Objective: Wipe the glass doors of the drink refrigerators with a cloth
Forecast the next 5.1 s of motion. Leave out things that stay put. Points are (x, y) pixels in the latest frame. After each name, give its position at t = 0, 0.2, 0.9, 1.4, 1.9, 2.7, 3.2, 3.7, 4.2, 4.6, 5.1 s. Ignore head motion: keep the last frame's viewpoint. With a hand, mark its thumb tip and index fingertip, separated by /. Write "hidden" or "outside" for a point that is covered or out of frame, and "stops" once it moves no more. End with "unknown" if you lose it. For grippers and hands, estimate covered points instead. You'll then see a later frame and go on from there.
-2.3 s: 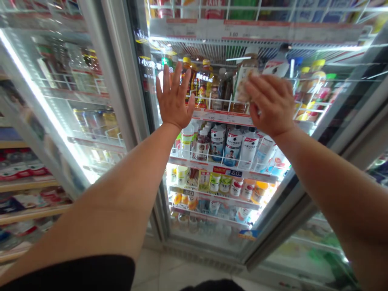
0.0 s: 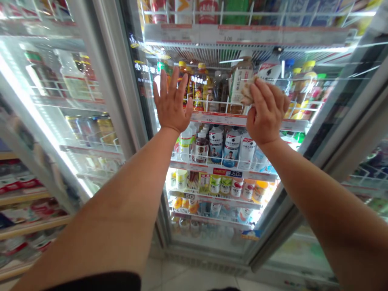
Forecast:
crumpled beige cloth: (253, 92) (234, 109) (266, 43) (247, 42) (249, 97) (258, 100) (251, 106) (240, 124) (256, 109) (271, 94) (251, 104)
right hand: (253, 108)/(247, 84) (236, 122)/(224, 106) (260, 67)/(252, 39) (252, 56)/(242, 27) (255, 106)/(239, 90) (260, 116)/(244, 99) (254, 120)/(240, 104) (249, 129)/(233, 120) (260, 122)/(248, 106) (271, 110)/(258, 92) (255, 116)/(237, 105)

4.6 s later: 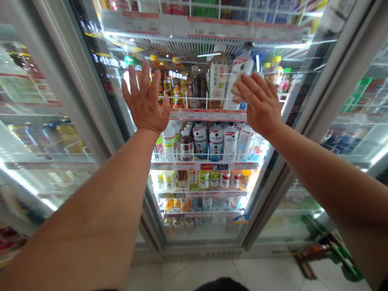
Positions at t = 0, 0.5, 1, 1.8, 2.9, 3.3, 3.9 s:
crumpled beige cloth: (244, 89) (227, 100) (224, 102) (203, 87) (179, 96) (180, 101) (174, 90)
left hand: (168, 102)/(158, 71) (171, 104)/(157, 69) (168, 101)/(158, 70) (169, 99)/(156, 71) (175, 108)/(179, 89) (172, 114)/(179, 97) (174, 115)/(187, 97)
right hand: (246, 104)/(232, 88) (232, 111)/(215, 102) (224, 116)/(207, 105) (196, 99)/(175, 91) (188, 105)/(163, 75) (229, 117)/(229, 93) (229, 117)/(228, 94)

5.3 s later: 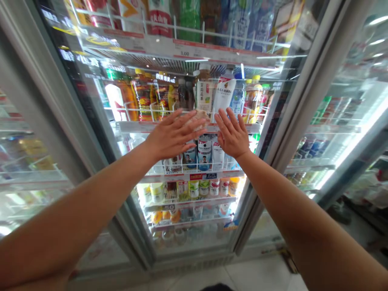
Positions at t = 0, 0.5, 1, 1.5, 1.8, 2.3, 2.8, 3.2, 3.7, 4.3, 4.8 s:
crumpled beige cloth: (195, 123) (170, 104) (134, 105) (147, 92) (158, 82) (177, 83) (196, 112) (194, 108) (188, 136) (157, 100) (183, 102)
left hand: (193, 140)/(204, 124) (177, 137)/(185, 119) (159, 139)/(158, 118) (167, 130)/(166, 105) (176, 123)/(180, 100) (191, 123)/(195, 101) (197, 134)/(204, 114) (196, 135)/(203, 115) (188, 156)/(199, 142) (175, 136)/(179, 115) (194, 133)/(199, 110)

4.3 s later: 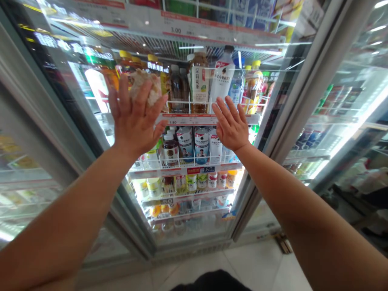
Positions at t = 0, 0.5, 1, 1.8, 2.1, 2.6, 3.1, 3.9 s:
crumpled beige cloth: (145, 87) (176, 90) (196, 97) (183, 127) (173, 127) (173, 135) (149, 83) (168, 73)
left hand: (169, 129)/(171, 105) (190, 126)/(194, 99) (200, 125)/(207, 101) (181, 147)/(192, 132) (175, 147)/(182, 130) (176, 153)/(183, 137) (175, 126)/(176, 100) (190, 123)/(193, 95)

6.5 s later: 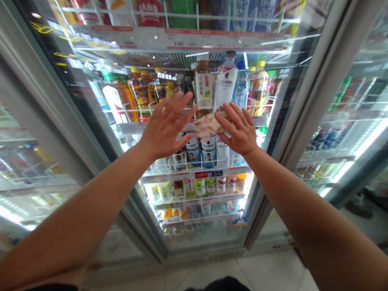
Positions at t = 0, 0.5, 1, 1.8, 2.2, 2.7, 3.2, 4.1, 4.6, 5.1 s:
crumpled beige cloth: (209, 125) (217, 125) (225, 104) (224, 134) (227, 140) (212, 155) (198, 161) (201, 159) (204, 173) (215, 179)
left hand: (192, 136)/(198, 109) (165, 140)/(161, 118) (165, 140)/(162, 118) (163, 139)/(161, 117) (161, 167)/(158, 151) (160, 171)/(154, 158) stops
right hand: (219, 133)/(216, 114) (221, 136)/(215, 120) (215, 129)/(210, 110) (217, 149)/(211, 136) (227, 151)/(221, 140) (214, 165)/(208, 156) (200, 171)/(193, 161) (204, 168)/(196, 159) (208, 177)/(200, 169) (219, 180)/(211, 173)

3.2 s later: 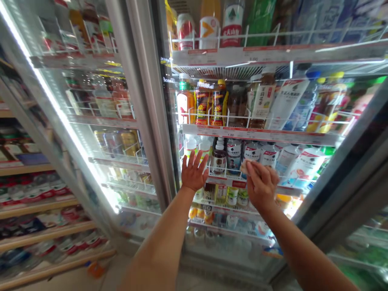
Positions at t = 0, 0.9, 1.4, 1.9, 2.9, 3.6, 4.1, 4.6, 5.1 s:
crumpled beige cloth: (248, 167) (252, 166) (252, 181) (262, 191) (291, 182) (238, 181) (232, 189) (276, 178) (323, 178)
right hand: (248, 178)/(246, 167) (252, 176)/(249, 165) (255, 186)/(250, 176) (265, 193)/(261, 183) (289, 189)/(291, 178) (241, 183)/(234, 172) (234, 195)/(224, 186) (276, 186)/(273, 177) (312, 186)/(318, 175)

